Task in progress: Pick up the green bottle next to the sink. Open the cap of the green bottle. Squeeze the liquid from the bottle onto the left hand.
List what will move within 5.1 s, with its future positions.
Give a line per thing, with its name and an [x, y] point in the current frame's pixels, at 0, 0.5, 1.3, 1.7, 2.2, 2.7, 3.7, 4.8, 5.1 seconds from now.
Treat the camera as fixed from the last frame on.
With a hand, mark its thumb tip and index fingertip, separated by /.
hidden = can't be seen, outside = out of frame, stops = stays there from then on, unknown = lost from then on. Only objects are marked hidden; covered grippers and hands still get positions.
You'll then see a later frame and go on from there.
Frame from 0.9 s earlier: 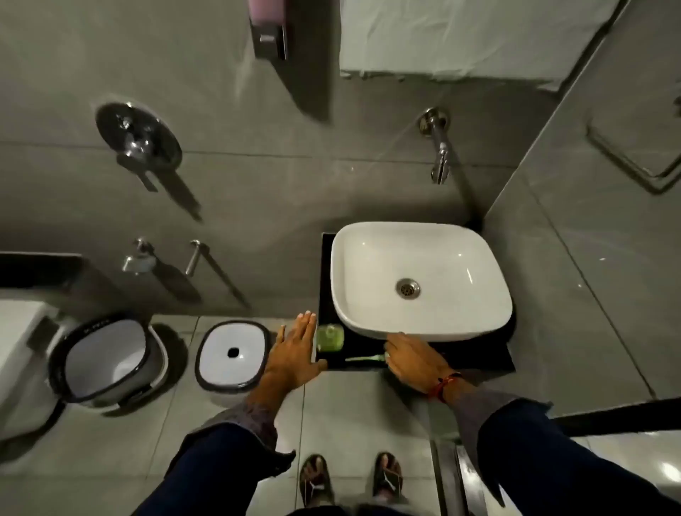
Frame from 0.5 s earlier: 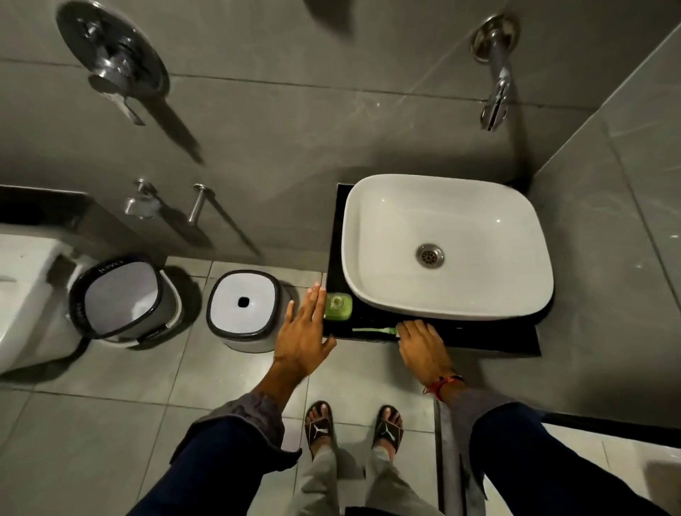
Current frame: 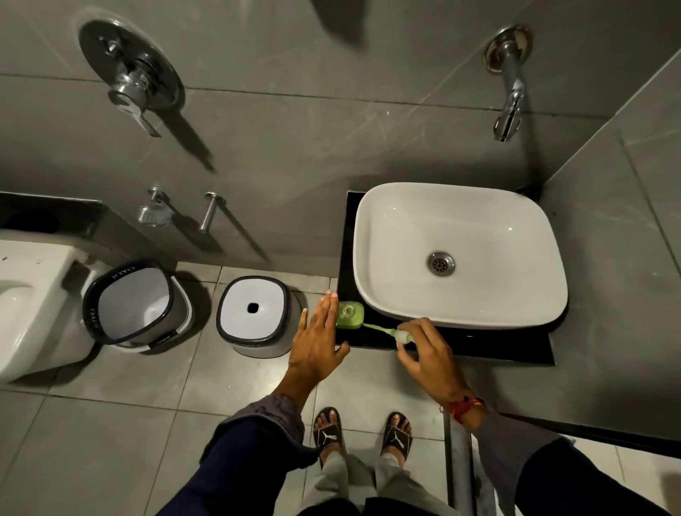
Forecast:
pale green pump cap with dip tube: [397, 334] [373, 311] [347, 311] [347, 310] [345, 310] [344, 310] [349, 302] [349, 306] [348, 309]
right hand: [401, 344]/[399, 329] [375, 319]/[371, 303] [344, 318]/[346, 297] [347, 316]/[349, 301] [339, 311]/[342, 300] [347, 313]/[350, 302] [339, 306]/[354, 306] [339, 312]/[359, 309] [360, 325]/[355, 291]

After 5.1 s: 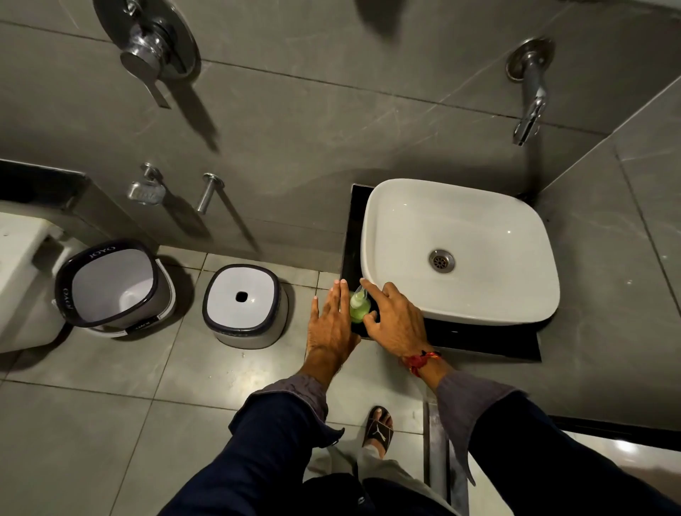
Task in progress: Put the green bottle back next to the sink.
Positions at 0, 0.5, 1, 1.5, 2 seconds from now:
right hand: [372, 314]/[368, 280] [358, 307]/[364, 308] [362, 321]/[370, 297] [364, 326]/[370, 302] [373, 343]/[372, 298]

